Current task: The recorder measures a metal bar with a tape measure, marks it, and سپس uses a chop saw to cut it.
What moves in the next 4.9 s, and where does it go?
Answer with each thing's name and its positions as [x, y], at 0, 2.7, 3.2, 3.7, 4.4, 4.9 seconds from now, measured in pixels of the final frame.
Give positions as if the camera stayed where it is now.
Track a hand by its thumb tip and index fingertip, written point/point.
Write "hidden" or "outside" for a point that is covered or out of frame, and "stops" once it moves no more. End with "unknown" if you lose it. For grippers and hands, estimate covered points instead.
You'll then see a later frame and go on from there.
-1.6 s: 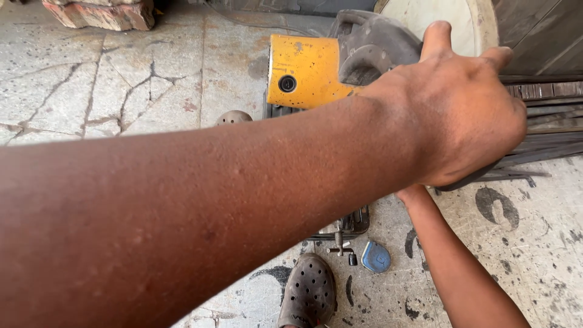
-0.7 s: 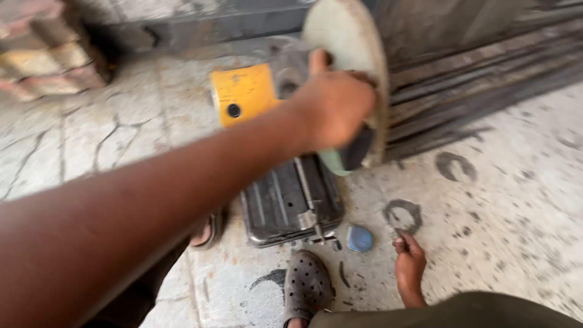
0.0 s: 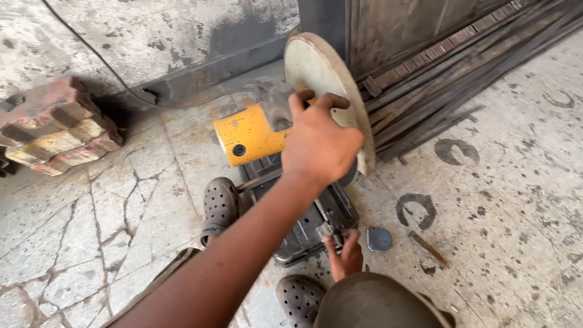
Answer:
yellow chop saw: [282, 137] [282, 87] [261, 104] stops
vise screw with crank handle: [336, 239] [344, 256] [350, 258] [345, 259] [349, 260] [331, 274]
left hand: [347, 136]/[344, 104] [343, 246]/[355, 251] [361, 263]/[364, 262] [355, 263]/[356, 261] [361, 260]/[362, 267] [346, 270]/[333, 279]
right hand: [321, 241]/[341, 232] [302, 61]/[305, 59] [357, 276]/[366, 255] [362, 274]/[367, 232] [373, 278]/[371, 279] [358, 284]/[360, 279]

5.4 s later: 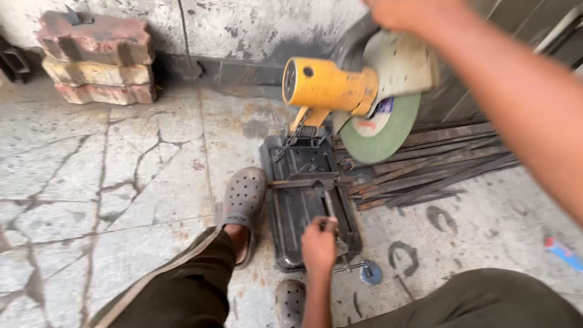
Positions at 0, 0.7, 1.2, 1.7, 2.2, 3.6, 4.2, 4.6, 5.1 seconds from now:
yellow chop saw: [336, 117] [344, 135] [343, 143] [344, 142] [343, 142] [339, 147] stops
left hand: [335, 220]/[333, 224] [312, 109]/[285, 104] [309, 115]/[285, 111] [308, 116]/[286, 115] [304, 110]/[286, 111] [302, 112]/[290, 116] [300, 115]/[289, 118] stops

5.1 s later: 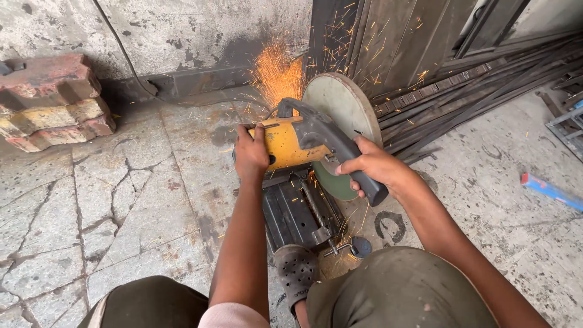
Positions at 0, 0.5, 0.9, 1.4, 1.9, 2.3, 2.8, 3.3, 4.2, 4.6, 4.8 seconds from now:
left hand: [259, 125]/[252, 128] [258, 125]/[251, 127] [257, 125]/[251, 127] [257, 126]/[250, 129] [256, 128]/[249, 130] [255, 129]/[248, 131] [255, 130]/[247, 132] [254, 132]/[247, 133] [256, 132]/[249, 133] [259, 132]/[250, 132] [262, 136]/[254, 138]
right hand: [339, 170]/[343, 151] [337, 172]/[342, 156] [337, 174]/[341, 155] [335, 177]/[340, 154] [335, 178]/[341, 154] [332, 179]/[340, 162] [331, 164]/[335, 162] [334, 156]/[331, 163] [330, 169]/[335, 166] [332, 172]/[336, 169] [347, 165]/[338, 168]

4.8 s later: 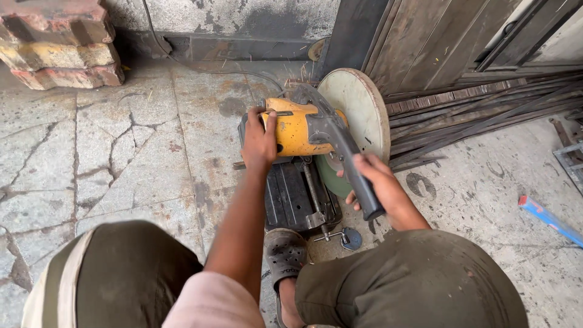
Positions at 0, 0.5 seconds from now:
yellow chop saw: [314, 129] [327, 94]
vise screw with crank handle: [327, 235] [338, 231]
left hand: [274, 117]/[266, 118] [341, 239]/[336, 237]
right hand: [358, 156]/[349, 159] [355, 232]/[358, 227]

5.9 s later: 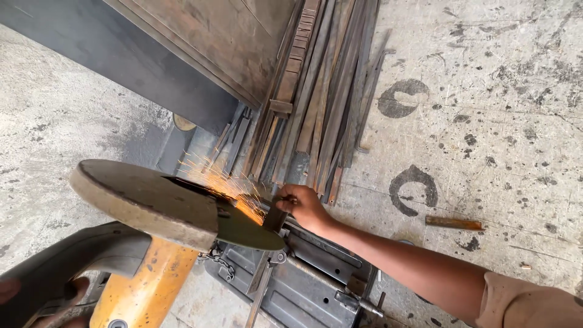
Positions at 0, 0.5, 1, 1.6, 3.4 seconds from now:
yellow chop saw: hidden hidden [168, 253] [170, 244] [170, 219]
small cut steel piece: [275, 215] [278, 218] [277, 216] [288, 230] [297, 223]
right hand: [277, 206]/[276, 204] [279, 211]/[278, 208] [281, 213]/[279, 211] [291, 223]/[291, 215] [306, 224]/[301, 221]

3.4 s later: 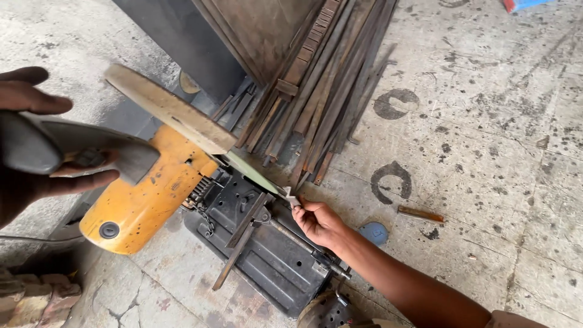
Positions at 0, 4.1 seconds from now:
yellow chop saw: [173, 173] [140, 180]
vise screw with crank handle: [339, 271] [359, 295]
small cut steel piece: [291, 200] [365, 181]
left hand: [38, 123]/[57, 120] outside/[38, 84]
right hand: [300, 201]/[296, 198] [372, 274]/[372, 290]

